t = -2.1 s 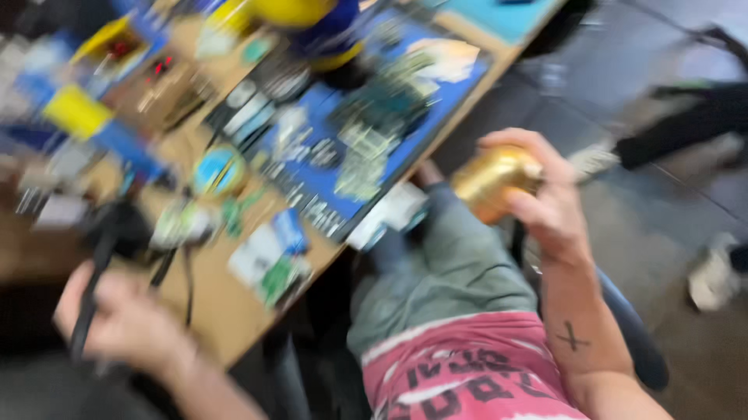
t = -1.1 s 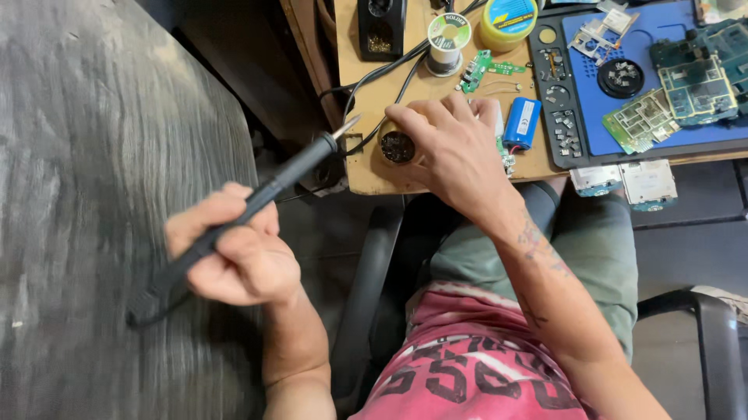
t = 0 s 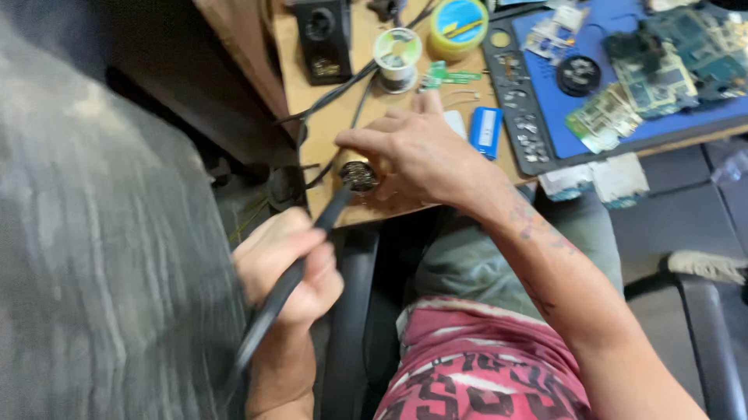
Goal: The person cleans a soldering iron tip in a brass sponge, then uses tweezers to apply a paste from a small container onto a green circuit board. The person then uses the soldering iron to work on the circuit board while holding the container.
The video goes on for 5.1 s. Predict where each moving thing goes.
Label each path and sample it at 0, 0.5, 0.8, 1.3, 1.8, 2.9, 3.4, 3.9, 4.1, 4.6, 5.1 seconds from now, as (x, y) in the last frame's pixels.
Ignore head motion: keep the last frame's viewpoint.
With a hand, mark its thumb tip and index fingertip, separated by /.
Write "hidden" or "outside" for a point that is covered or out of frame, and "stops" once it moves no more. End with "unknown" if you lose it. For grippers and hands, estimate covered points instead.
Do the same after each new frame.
brass sponge tip cleaner pot: (360, 170) (355, 167) (352, 165) (348, 162) (356, 163) (354, 165) (352, 163) (347, 161) (348, 158) (351, 157) (359, 150)
black soldering iron: (292, 278) (281, 269) (274, 263) (261, 253) (224, 250) (246, 275) (304, 265) (290, 251) (283, 250) (284, 286) (298, 288)
right hand: (367, 212)/(342, 147) (361, 152)/(357, 161) (349, 151)/(350, 164) (373, 206)/(330, 141) (377, 203)/(337, 144) (370, 208)/(338, 144) (369, 205)/(337, 141) (368, 202)/(336, 134) (368, 195)/(332, 133) (370, 201)/(335, 133) (376, 193)/(345, 129)

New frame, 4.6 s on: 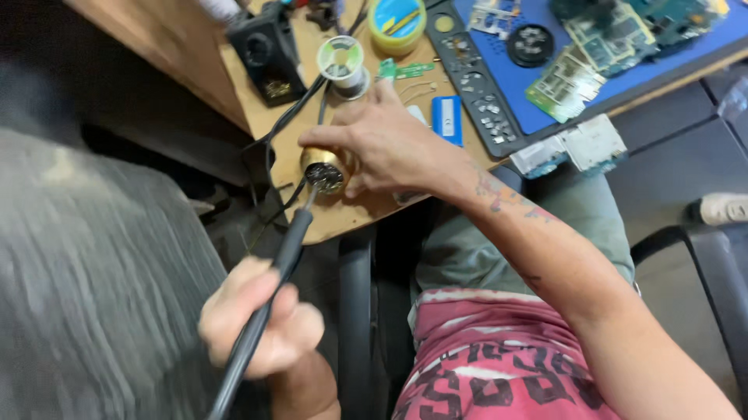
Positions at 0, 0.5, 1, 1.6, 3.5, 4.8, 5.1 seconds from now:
brass sponge tip cleaner pot: (325, 169) (330, 161) (333, 160) (331, 153) (301, 189) (341, 153) (339, 151)
black soldering iron: (264, 309) (274, 311) (272, 298) (273, 241) hidden (298, 264) (304, 225)
left hand: (287, 296)/(267, 287) (302, 296)/(291, 290) (296, 283)/(275, 273) (304, 239)/(288, 227) (315, 178)/(314, 174) (331, 250)/(308, 235) (334, 214)/(319, 199)
right hand: (351, 208)/(304, 148) (355, 200)/(314, 143) (356, 205)/(312, 139) (355, 203)/(309, 140) (320, 195)/(267, 171) (368, 199)/(322, 135) (367, 195)/(319, 133)

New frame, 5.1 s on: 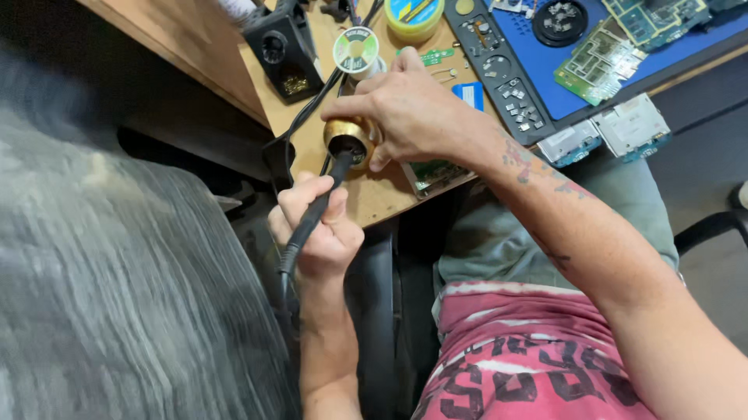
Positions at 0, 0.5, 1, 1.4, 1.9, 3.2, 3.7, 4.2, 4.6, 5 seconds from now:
black soldering iron: (313, 213) (317, 212) (313, 219) (291, 262) (227, 209) (254, 87) stops
yellow flux paste jar: (414, 21) (414, 21) (414, 21) (414, 21) (414, 21) (414, 21) (414, 21) outside (623, 329) (669, 389)
yellow jar lid with blue label: (414, 7) (414, 7) (414, 7) (414, 7) (414, 7) (414, 7) (414, 7) outside (638, 316) (693, 410)
left hand: (340, 202)/(327, 189) (348, 198)/(334, 185) (342, 202)/(328, 186) (317, 238)/(302, 227) (190, 228)/(217, 218) (274, 71)/(261, 72) (296, 105)/(248, 82) (379, 198)/(377, 195) (635, 318)/(642, 301) outside/(694, 370)
right hand: (378, 183)/(328, 125) (379, 182)/(332, 120) (381, 180)/(330, 116) (380, 175)/(327, 115) (380, 178)/(330, 107) (582, 212)/(556, 190) (467, 86)/(455, 38) outside (664, 380)/(581, 288) outside/(590, 386)

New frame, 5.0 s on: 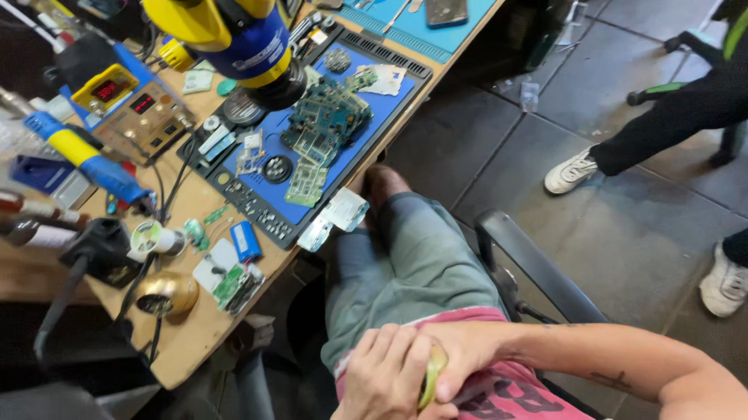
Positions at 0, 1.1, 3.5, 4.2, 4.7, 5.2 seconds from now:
yellow flux paste jar: (435, 371) (473, 332) (466, 220) (469, 221) (473, 222) (472, 226)
yellow jar lid with blue label: (423, 379) (397, 298) (242, 173) stops
left hand: (455, 415)/(429, 349) (386, 313)/(395, 290) outside unknown
right hand: (442, 401)/(418, 397) (489, 331)/(472, 361) (452, 233)/(463, 200) (453, 233)/(465, 200) (457, 234)/(467, 202) (457, 240)/(466, 205)

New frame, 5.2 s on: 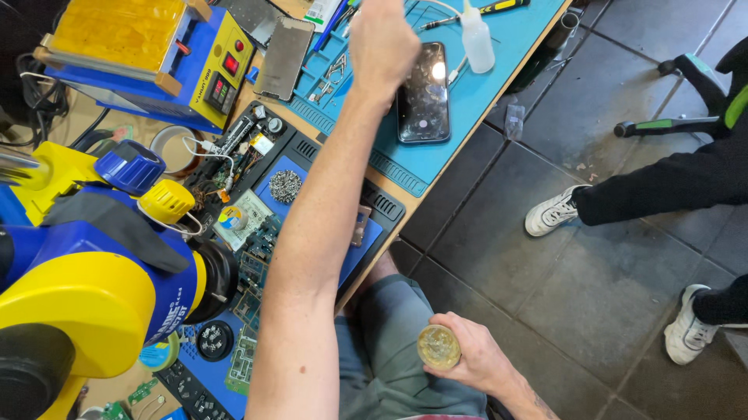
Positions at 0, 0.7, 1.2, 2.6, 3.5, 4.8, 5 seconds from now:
yellow flux paste jar: (439, 346) (439, 345) (439, 346) (454, 336) (451, 347) (411, 357) (408, 357)
small clear squeeze bottle: (477, 42) (458, 53) hidden hidden hidden hidden hidden
left hand: (398, 33)/(413, 0) (410, 49)/(437, 14) outside/(524, 5) (418, 370)/(418, 353) (407, 383)/(398, 345) (205, 134)/(207, 126) (215, 132)/(213, 131)
right hand: (423, 373)/(432, 330) (421, 371)/(431, 329) (424, 371)/(432, 329) (443, 362)/(450, 313) (434, 385)/(443, 327) (399, 395)/(401, 342) (396, 395)/(398, 343)

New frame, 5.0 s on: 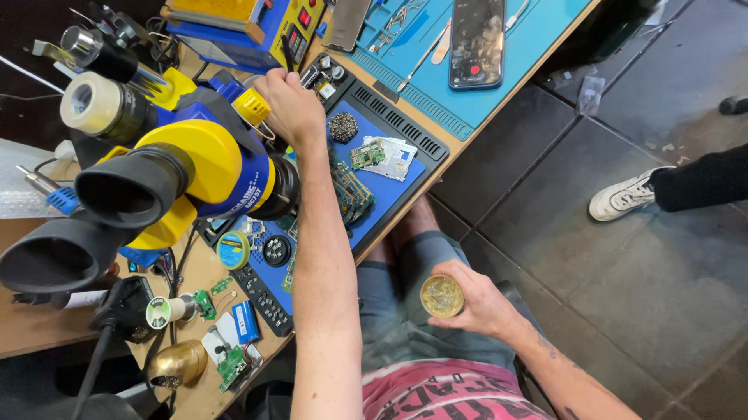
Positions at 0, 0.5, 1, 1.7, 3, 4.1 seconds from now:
yellow flux paste jar: (442, 296) (446, 288) (365, 402) outside (344, 403) outside
black tweezers: (288, 57) (383, 149) outside outside (221, 383) outside
left hand: (291, 76)/(289, 76) (364, 167)/(378, 158) outside outside (227, 381)/(229, 377) outside
right hand: (427, 327)/(434, 283) (426, 321)/(435, 274) outside/(349, 382) outside/(298, 413) outside/(328, 387) outside/(340, 419)

